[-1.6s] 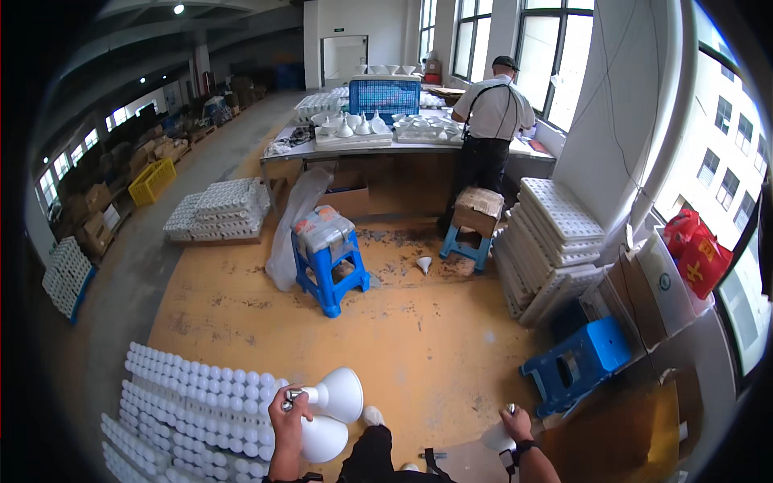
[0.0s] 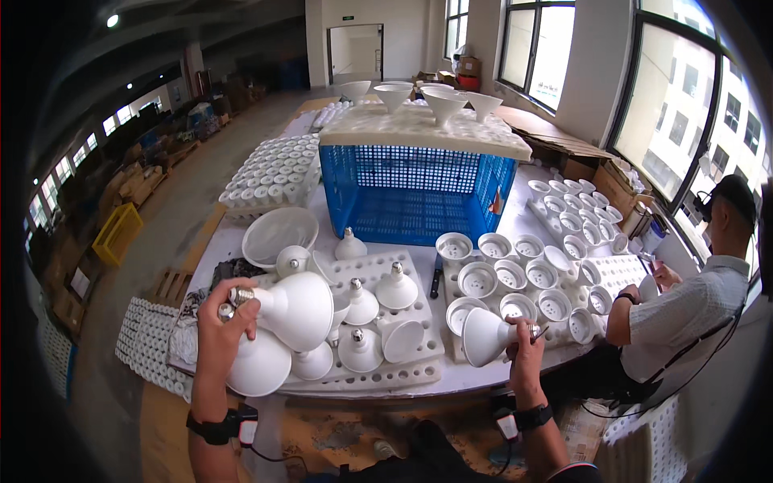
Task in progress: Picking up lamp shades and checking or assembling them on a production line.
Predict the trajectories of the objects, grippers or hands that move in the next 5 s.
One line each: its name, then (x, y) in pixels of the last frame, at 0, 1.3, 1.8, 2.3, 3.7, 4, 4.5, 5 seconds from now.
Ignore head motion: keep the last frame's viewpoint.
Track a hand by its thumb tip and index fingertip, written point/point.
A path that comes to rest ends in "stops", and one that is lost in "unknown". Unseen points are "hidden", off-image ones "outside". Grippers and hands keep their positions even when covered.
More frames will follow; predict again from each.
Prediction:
white cone lamp with screw base: (291, 309) (371, 240) stops
white cone lamp with screw base: (256, 360) (412, 267) (488, 369) (481, 481) outside (447, 480) (464, 468) outside
white cone lamp with screw base: (489, 336) (405, 250) stops
white cone lamp with screw base: (465, 481) (465, 481) (465, 481) (465, 481) (465, 481) (470, 479) (469, 466) outside
left hand: (261, 311)/(259, 297) (427, 231)/(411, 207) (516, 338)/(513, 336) (523, 471)/(510, 472) outside (462, 480)/(475, 476) (458, 478)/(464, 475) outside
right hand: (522, 323)/(512, 325) (433, 282)/(428, 253) (517, 379)/(503, 362) outside outside outside outside outside

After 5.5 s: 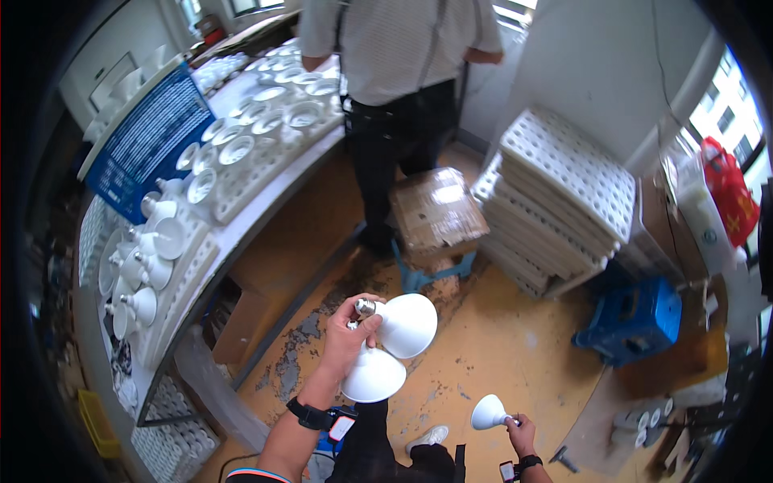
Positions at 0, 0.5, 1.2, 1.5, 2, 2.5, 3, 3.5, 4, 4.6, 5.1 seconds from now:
white cone lamp with screw base: (371, 372) (212, 353) (108, 237) (106, 238) (108, 215) (139, 206) (167, 193) (181, 197) (194, 200) (181, 238) (153, 264)
white cone lamp with screw base: (403, 324) (231, 310) (124, 213) (136, 211) (158, 207) stops
white cone lamp with screw base: (490, 413) (363, 296) (170, 165) (173, 163) (173, 175) stops
left hand: (382, 317)/(378, 302) (196, 312)/(192, 304) (111, 202)/(106, 195) (120, 201)/(119, 196) (117, 192)/(107, 183) (101, 203)/(119, 190) (121, 178)/(142, 170) (137, 185)/(163, 174) (160, 198)/(175, 190) (189, 245)/(171, 237) (144, 269)/(167, 270)
right hand: (507, 421)/(510, 420) (380, 288)/(385, 290) (183, 156)/(182, 167) (177, 162)/(177, 171) (180, 179)/(184, 181) (158, 207)/(162, 197) (188, 204)/(196, 213) (195, 182)/(209, 196) (204, 190)/(210, 199) (192, 214)/(197, 219) (193, 244)/(172, 242)

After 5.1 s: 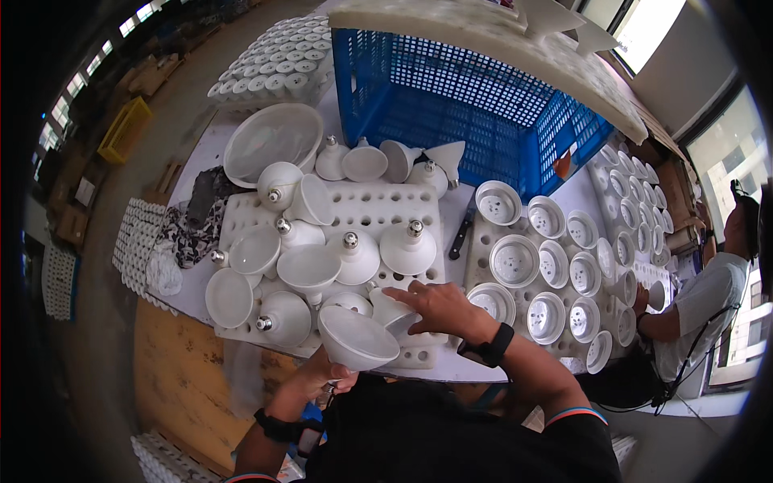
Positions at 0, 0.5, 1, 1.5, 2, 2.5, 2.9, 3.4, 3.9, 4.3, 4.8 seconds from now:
white cone lamp with screw base: (356, 341) (376, 343) (394, 331) (401, 341) (400, 346) (398, 345) (398, 344) (407, 339) (413, 333) (416, 328) (396, 312)
white cone lamp with screw base: (394, 309) (421, 327) (466, 176) (460, 187) stops
left hand: (348, 372)/(364, 353) (361, 381)/(383, 323) (402, 363)/(384, 307) (409, 370)/(386, 317) (410, 373)/(383, 312) (402, 376)/(381, 310) (400, 375)/(383, 309) (404, 369)/(390, 308) (410, 363)/(394, 306) (412, 361)/(391, 305) (377, 314)/(393, 337)
right hand: (413, 330)/(391, 290) (437, 348)/(412, 311) (470, 181)/(479, 157) (459, 305)/(453, 293) (452, 370)/(447, 349) (444, 377)/(437, 351) (441, 374)/(429, 351) (444, 361)/(438, 339) (449, 355)/(445, 330) (455, 328)/(451, 308) (434, 295)/(435, 281)

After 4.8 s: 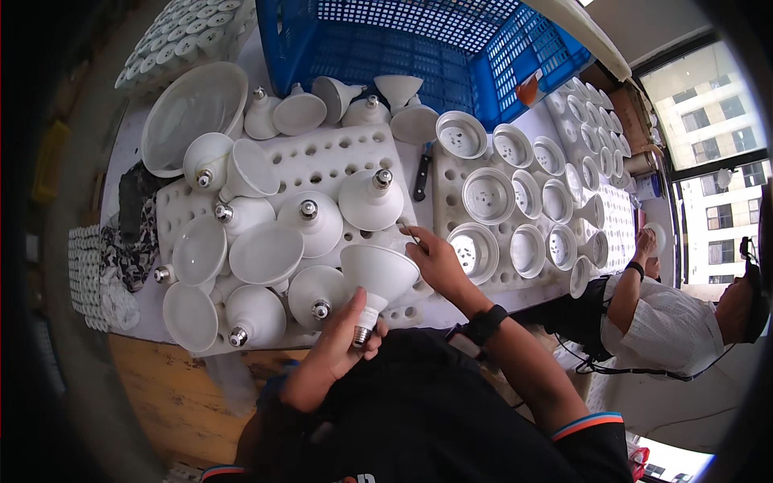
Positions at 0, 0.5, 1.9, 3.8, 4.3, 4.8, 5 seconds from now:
white cone lamp with screw base: (377, 279) (396, 274) (426, 330) (312, 404) (275, 375) (265, 377) (262, 380)
left hand: (358, 287)/(380, 306) (358, 292)/(406, 320) (416, 296)/(409, 276) (265, 358)/(292, 331) (227, 333)/(247, 298) (226, 341)/(242, 302) (216, 330)/(235, 301)
right hand: (410, 248)/(407, 230) (436, 268)/(425, 269) (453, 304)/(452, 329) (402, 260)/(429, 230) (414, 253)/(419, 249) (432, 248)/(429, 242) (427, 251)/(421, 243)

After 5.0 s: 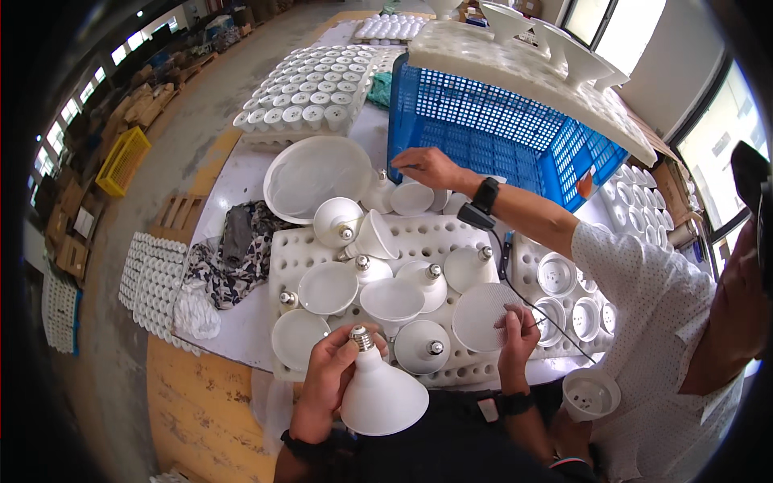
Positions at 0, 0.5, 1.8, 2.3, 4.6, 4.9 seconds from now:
white cone lamp with screw base: (382, 392) (373, 407) (401, 396) (395, 389) (373, 378) (364, 374)
round translucent lamp cover: (486, 316) (358, 186) hidden hidden hidden hidden
left hand: (354, 347)/(369, 330) (349, 367)/(360, 348) (355, 373)/(363, 345) (326, 357)/(344, 341) (338, 231)/(343, 210) (332, 232)/(338, 215)
right hand: (510, 312)/(505, 307) (390, 186)/(375, 200) (432, 364)/(418, 349) (428, 371)/(417, 354) (393, 389)/(399, 377) (386, 386)/(391, 373)

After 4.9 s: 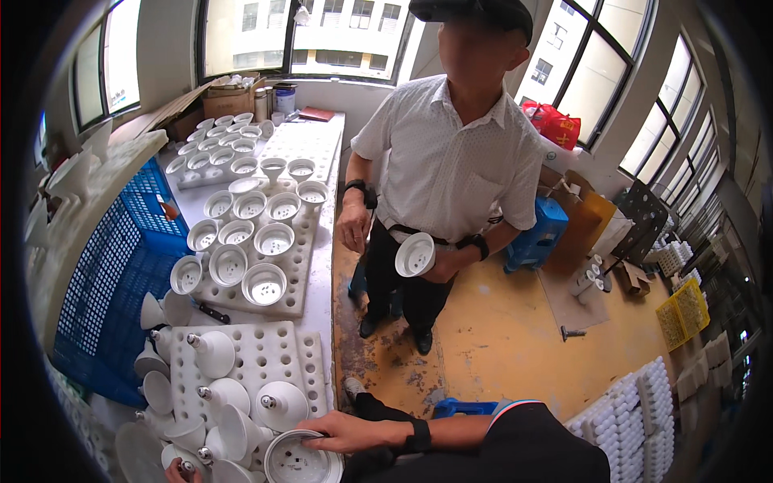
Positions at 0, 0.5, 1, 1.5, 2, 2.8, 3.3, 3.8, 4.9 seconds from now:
white cone lamp with screw base: (302, 461) (305, 468) (311, 461) (308, 468) (300, 465) outside outside outside outside
white cone lamp with screw base: (280, 406) (280, 406) (280, 406) (280, 406) (280, 406) (280, 406) (280, 406) (280, 406) (281, 361)
left hand: (193, 470)/(177, 461) (200, 474)/(182, 458) outside/(195, 472) outside/(205, 482) outside outside outside outside (267, 468)/(253, 469)
right hand: (309, 443)/(299, 438) (315, 448)/(298, 437) (315, 442)/(302, 434) (309, 449)/(298, 441) (301, 448)/(293, 443) outside outside (304, 404)/(295, 403) (289, 324)/(287, 332)

